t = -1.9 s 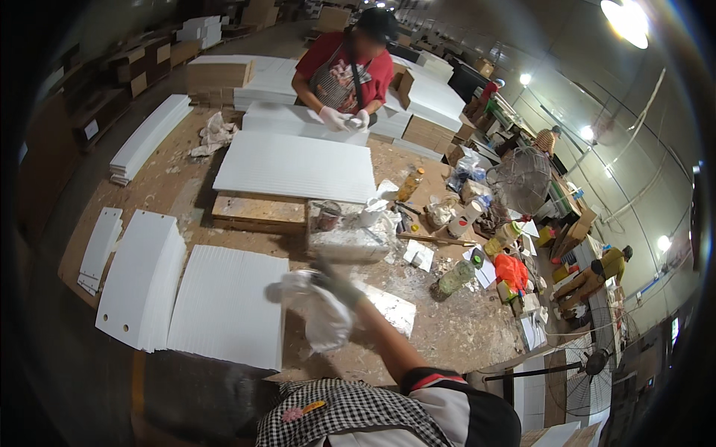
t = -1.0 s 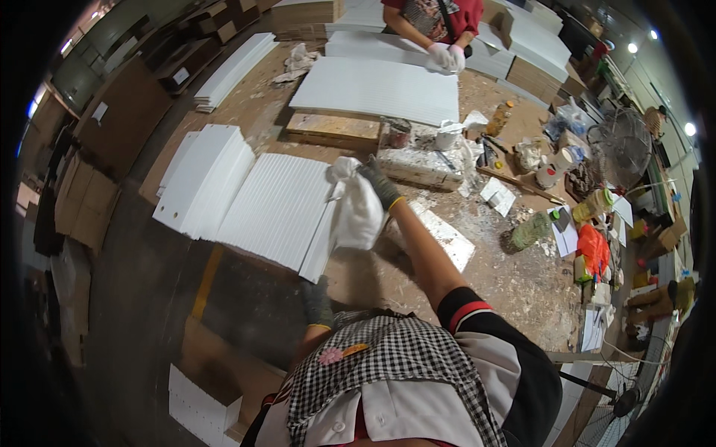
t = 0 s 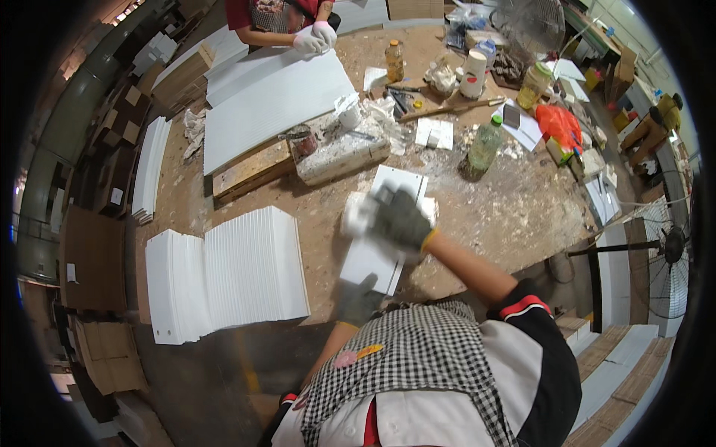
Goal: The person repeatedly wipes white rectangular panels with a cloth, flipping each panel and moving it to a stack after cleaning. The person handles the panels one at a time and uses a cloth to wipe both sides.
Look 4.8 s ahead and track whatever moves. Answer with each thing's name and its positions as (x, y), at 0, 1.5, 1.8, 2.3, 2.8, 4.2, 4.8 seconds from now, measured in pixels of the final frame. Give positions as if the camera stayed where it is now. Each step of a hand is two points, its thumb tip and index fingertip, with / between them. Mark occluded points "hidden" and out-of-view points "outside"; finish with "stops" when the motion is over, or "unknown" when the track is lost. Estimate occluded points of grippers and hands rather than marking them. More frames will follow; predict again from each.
white cloth: (375, 218) (459, 190) (476, 223) stops
white rectangular panel with drilled holes: (383, 232) (368, 229) (365, 246) (363, 252) (361, 252) (361, 247) (361, 236)
small sanding block: (433, 139) (433, 139) (433, 139) (439, 135) (403, 177) (389, 184) (411, 215)
left hand: (375, 276)/(376, 268) (343, 278)/(336, 269) (331, 288)/(332, 280) (319, 283)/(315, 284) (314, 281)/(312, 280) (316, 272)/(313, 275) (319, 262)/(321, 263)
right hand: (366, 221)/(368, 209) (443, 157)/(450, 158) (451, 154)/(453, 156) (436, 138)/(448, 132) (412, 178)/(401, 171) (402, 183)/(390, 178) (422, 231)/(414, 212)

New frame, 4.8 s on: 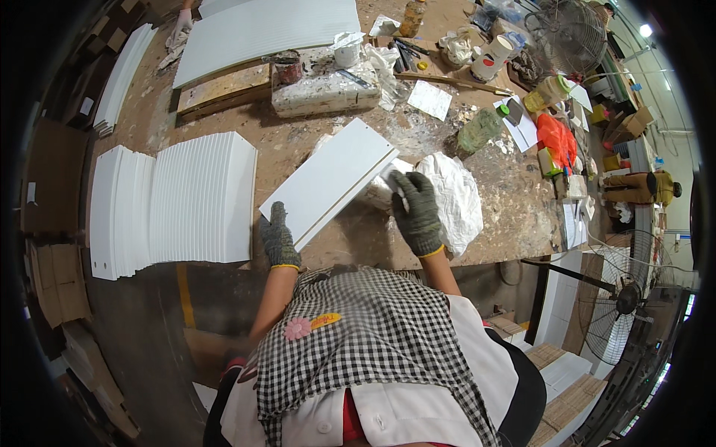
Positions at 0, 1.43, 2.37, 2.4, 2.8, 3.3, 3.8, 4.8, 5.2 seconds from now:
small sanding block: (390, 174) (433, 167) (438, 119) stops
thin metal blade: (354, 78) hidden (350, 79) (355, 87) (372, 220) (342, 236) (341, 244) (337, 262) (349, 89)
left hand: (278, 203)/(278, 204) (284, 211)/(303, 202) (310, 250)/(315, 239) (311, 249)/(317, 238) (315, 226)/(323, 222) (314, 224)/(319, 221) (315, 229)/(322, 226) (316, 232)/(322, 230) (270, 263)/(268, 247)
right hand: (401, 194)/(400, 172) (423, 173)/(428, 158) (359, 87)/(370, 88) (361, 93)/(369, 94) (378, 226)/(372, 208) (368, 249)/(349, 228) (364, 254)/(347, 239) (353, 271)/(345, 253) (358, 93)/(357, 91)

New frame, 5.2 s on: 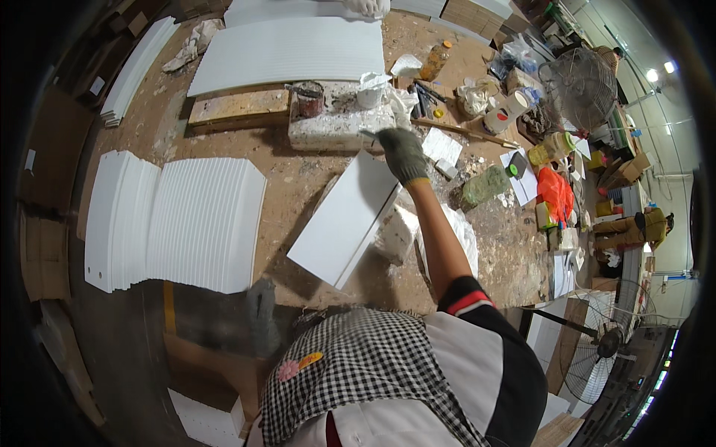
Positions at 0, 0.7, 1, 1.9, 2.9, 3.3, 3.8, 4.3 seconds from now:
white cloth: (456, 240) (447, 256) (366, 205) (376, 219) (347, 272) (454, 275) (467, 262) (467, 262)
white rectangular panel with drilled holes: (345, 219) (352, 213) (351, 226) (362, 231) (356, 210) (378, 223) (115, 260) (106, 230)
thin metal blade: (369, 134) (368, 120) stops
left hand: (274, 299)/(272, 283) (318, 246)/(320, 240) (330, 277)/(314, 260) (368, 301)/(371, 290) (309, 254)/(326, 245) (321, 267)/(318, 254) (85, 350)/(80, 336) (62, 290)/(57, 277)
right hand: (381, 143)/(379, 140) (461, 246)/(473, 247) (430, 257)/(437, 228) (408, 239)/(405, 215) (369, 304)/(356, 295) (448, 293)/(460, 272) (227, 339)/(212, 320) (119, 291)/(111, 266)

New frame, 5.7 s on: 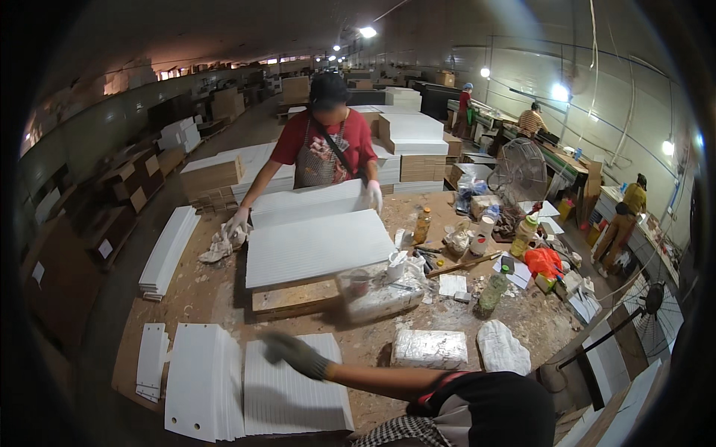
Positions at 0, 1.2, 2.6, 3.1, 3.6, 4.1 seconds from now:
yellow drink bottle with green lid: (524, 236) (524, 236) (524, 236) (524, 236) (535, 227) (569, 244)
left hand: (185, 418)/(164, 412) (519, 376)/(518, 366) (531, 342)/(528, 336) (582, 285)/(573, 280) (642, 237)/(639, 245) (659, 272)/(663, 272)
right hand: (270, 341)/(261, 332) (562, 336)/(550, 345) (523, 305)/(527, 308) (546, 241)/(545, 240) (540, 220)/(544, 223) (582, 238)/(580, 230)

